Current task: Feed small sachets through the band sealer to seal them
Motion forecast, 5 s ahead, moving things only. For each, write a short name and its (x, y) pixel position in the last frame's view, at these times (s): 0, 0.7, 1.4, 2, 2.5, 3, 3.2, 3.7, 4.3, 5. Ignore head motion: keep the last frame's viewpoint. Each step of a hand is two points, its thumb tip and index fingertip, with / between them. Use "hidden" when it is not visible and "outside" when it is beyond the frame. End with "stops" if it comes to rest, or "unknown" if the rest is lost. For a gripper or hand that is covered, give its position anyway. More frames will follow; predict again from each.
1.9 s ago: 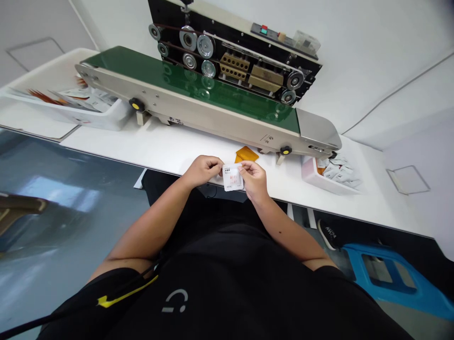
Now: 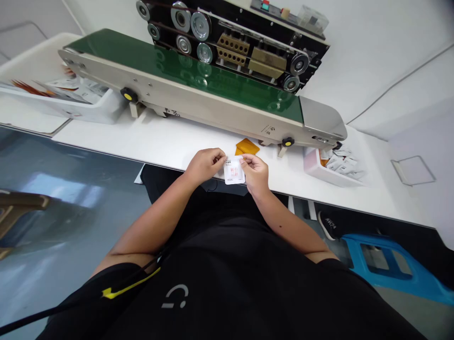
white sachet with red print: (234, 170) (232, 170) (234, 170) (233, 169) (306, 105) (308, 85) (304, 84) (295, 82) (275, 93) (261, 63)
right hand: (240, 159)/(240, 158) (239, 160)/(239, 157) (240, 159)/(240, 158) (240, 159)/(240, 157) (313, 91)/(316, 89) (318, 79)/(322, 74) (310, 80)/(317, 74) (295, 76)/(308, 77) (297, 80)/(303, 83) (260, 76)/(262, 76)

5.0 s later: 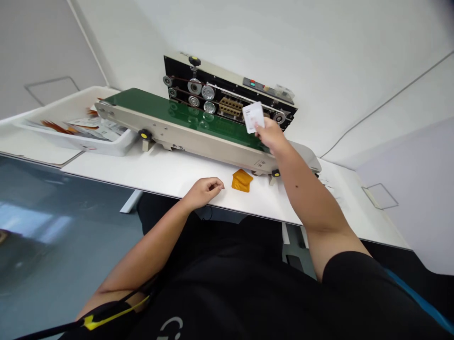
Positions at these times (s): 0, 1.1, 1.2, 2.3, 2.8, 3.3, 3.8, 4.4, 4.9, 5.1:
white sachet with red print: (253, 117) (269, 125) (265, 124) (265, 124) (265, 124) (265, 124) (265, 124) (265, 124) hidden hidden
orange sachet: (240, 184) (240, 184) (240, 184) (230, 188) (233, 185) stops
right hand: (253, 125)/(254, 125) (275, 127)/(282, 123) (276, 130)/(287, 120) (237, 192)/(226, 187) (240, 189)/(232, 185) (241, 189)/(235, 183) stops

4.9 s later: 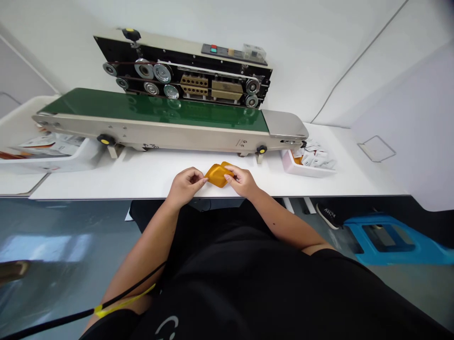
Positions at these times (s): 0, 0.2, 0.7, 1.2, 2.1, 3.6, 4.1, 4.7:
orange sachet: (217, 175) (218, 176) (215, 190) (216, 189) (220, 193) (271, 94) (240, 98) (211, 96)
orange sachet: (228, 166) (228, 166) (228, 166) (228, 166) (228, 166) (228, 166) (228, 166) (221, 175)
right hand: (225, 176)/(222, 170) (225, 177)/(221, 170) (221, 187)/(212, 181) (221, 185)/(213, 178) (221, 184)/(215, 181) (278, 96)/(281, 92) (246, 99)/(255, 96) (218, 184)/(218, 169)

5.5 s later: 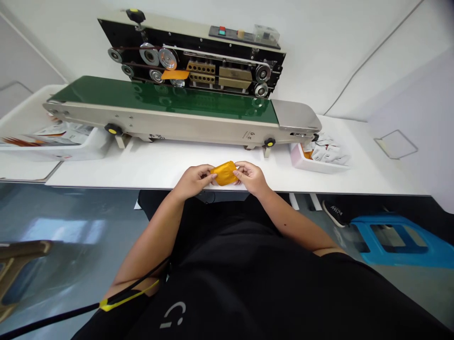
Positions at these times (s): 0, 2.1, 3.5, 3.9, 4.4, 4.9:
orange sachet: (225, 173) (274, 73) (122, 64) stops
stack of white sachets: hidden hidden hidden (321, 153) (329, 150) (299, 149)
right hand: (232, 173)/(232, 168) (281, 95)/(287, 90) (319, 158)/(311, 147) (329, 163)/(317, 154) (327, 148)/(332, 142) (287, 152)/(286, 143)

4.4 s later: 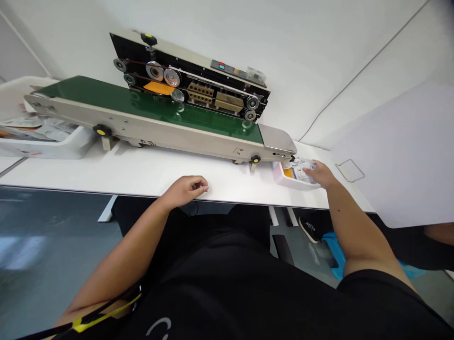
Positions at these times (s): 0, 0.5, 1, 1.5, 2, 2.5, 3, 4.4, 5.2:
stack of white sachets: (304, 171) (281, 167) (219, 181) (221, 179) (219, 178) (224, 177) (224, 173) stops
left hand: (208, 189)/(205, 191) (208, 188)/(207, 186) (215, 194)/(216, 176) (212, 192)/(215, 178) (213, 195)/(214, 175) (203, 183)/(210, 179) (200, 179)/(198, 169) (199, 186)/(201, 182) (204, 182)/(199, 185)
right hand: (302, 169)/(306, 164) (270, 169)/(270, 162) (212, 195)/(209, 179) (214, 197)/(205, 180) (216, 192)/(207, 184) (215, 190)/(211, 173) (219, 188)/(214, 174) (223, 188)/(217, 179) (224, 184)/(220, 176)

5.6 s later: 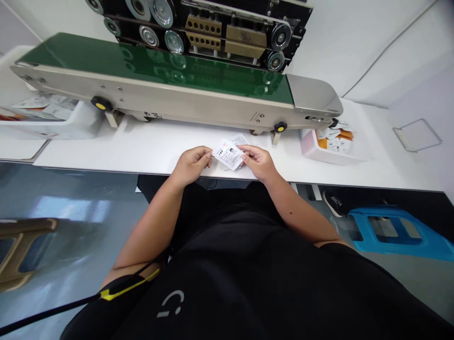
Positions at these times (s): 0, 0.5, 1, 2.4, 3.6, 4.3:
white printed sachet: (229, 155) (225, 162) (225, 166) (225, 158) (225, 168) (232, 165)
left hand: (212, 154)/(211, 164) (210, 152)/(214, 146) (214, 157)/(215, 157) (208, 152)/(208, 156) (215, 156)/(213, 160) (212, 157)/(211, 164)
right hand: (240, 156)/(236, 148) (238, 162)/(231, 155) (237, 164)/(229, 158) (244, 155)/(234, 148) (237, 166)/(231, 162) (244, 163)/(235, 160)

